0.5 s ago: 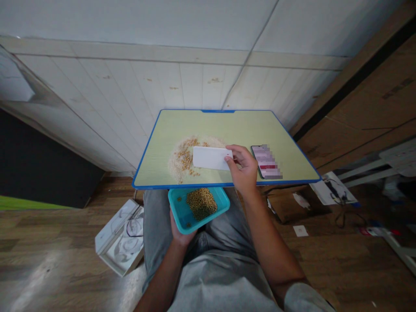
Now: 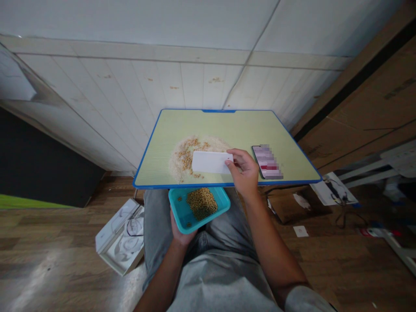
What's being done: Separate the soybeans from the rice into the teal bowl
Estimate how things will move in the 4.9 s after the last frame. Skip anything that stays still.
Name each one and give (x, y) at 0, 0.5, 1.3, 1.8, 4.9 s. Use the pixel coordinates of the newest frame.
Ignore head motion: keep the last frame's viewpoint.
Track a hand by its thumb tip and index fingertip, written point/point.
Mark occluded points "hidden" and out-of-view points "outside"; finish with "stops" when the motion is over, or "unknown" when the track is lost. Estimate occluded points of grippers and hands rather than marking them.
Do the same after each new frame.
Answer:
white flat plastic scraper: (213, 162) (212, 166) (211, 172) (215, 165) (232, 156)
right hand: (226, 161)/(225, 154) (226, 164)/(225, 158) (224, 169)/(225, 162) (228, 165)/(230, 159) (244, 159)/(247, 154)

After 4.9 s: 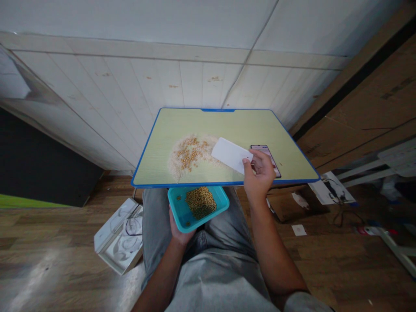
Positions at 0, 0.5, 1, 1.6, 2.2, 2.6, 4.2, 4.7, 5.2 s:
white flat plastic scraper: (232, 155) (225, 157) (222, 152) (211, 147) (208, 147) (205, 152) (211, 162) (217, 165) (218, 169)
right hand: (244, 158)/(247, 153) (238, 159)/(239, 153) (233, 156)/(234, 149) (224, 148)/(223, 140) (220, 147)/(219, 139) (218, 149)/(215, 143) (224, 158)/(225, 153) (230, 162)/(231, 156) (232, 165)/(233, 160)

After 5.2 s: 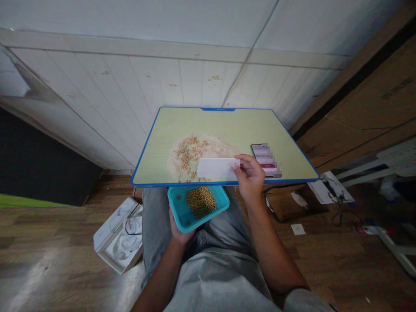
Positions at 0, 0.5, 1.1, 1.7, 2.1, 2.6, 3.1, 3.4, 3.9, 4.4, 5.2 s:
white flat plastic scraper: (218, 168) (217, 170) (214, 170) (206, 169) (203, 171) (201, 172) (199, 172) (198, 173) (207, 169) (209, 166) (230, 154)
right hand: (232, 164)/(232, 159) (231, 168)/(232, 162) (228, 168)/(229, 162) (220, 167)/(220, 162) (217, 169)/(217, 164) (215, 170)/(214, 165) (213, 170)/(212, 165) (211, 171)/(211, 166) (221, 169)/(222, 163) (223, 166)/(223, 160) (242, 157)/(246, 152)

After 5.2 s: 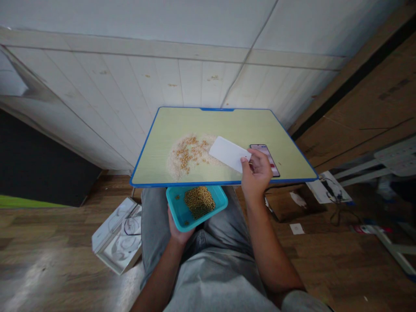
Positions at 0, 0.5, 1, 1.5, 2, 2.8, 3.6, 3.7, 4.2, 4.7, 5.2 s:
white flat plastic scraper: (229, 154) (221, 156) (216, 160) (212, 156) (203, 156) (205, 162) (208, 167) stops
right hand: (242, 157)/(245, 152) (233, 158)/(235, 153) (229, 160)/(231, 154) (225, 157)/(225, 150) (215, 153)/(214, 148) (217, 158)/(218, 153) (221, 162)/(222, 157) (220, 163)/(222, 157) (219, 165)/(220, 159) (224, 164)/(226, 158) (222, 165)/(224, 159)

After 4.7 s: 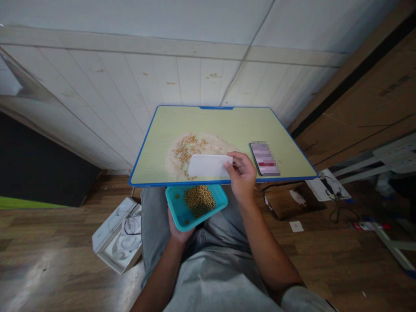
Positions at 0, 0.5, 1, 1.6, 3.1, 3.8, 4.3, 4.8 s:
white flat plastic scraper: (210, 166) (208, 168) (208, 169) (205, 169) (211, 137) (224, 130) (220, 123) (225, 123)
teal rectangular bowl: (196, 204) (196, 204) (196, 204) (197, 204) (198, 205) (204, 206) (206, 205) (208, 205)
left hand: (175, 200)/(189, 190) (174, 199)/(190, 190) (174, 200)/(189, 192) (173, 201)/(188, 192) (174, 202)/(186, 194) (181, 203)/(194, 196) (178, 204)/(195, 200) (184, 204)/(198, 197)
right hand: (224, 163)/(225, 157) (221, 164)/(223, 158) (221, 164)/(223, 158) (217, 166)/(219, 160) (222, 136)/(223, 127) (236, 135)/(233, 127) (227, 129)/(227, 116) (232, 129)/(230, 122)

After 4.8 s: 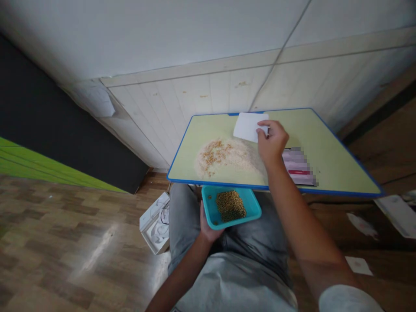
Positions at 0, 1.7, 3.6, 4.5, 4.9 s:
white flat plastic scraper: (251, 127) (257, 140) (235, 143) (248, 142) (240, 146)
right hand: (258, 133)/(256, 127) (271, 138)/(266, 132) (248, 145)/(241, 142) (262, 145)/(255, 139) (255, 146)/(247, 143)

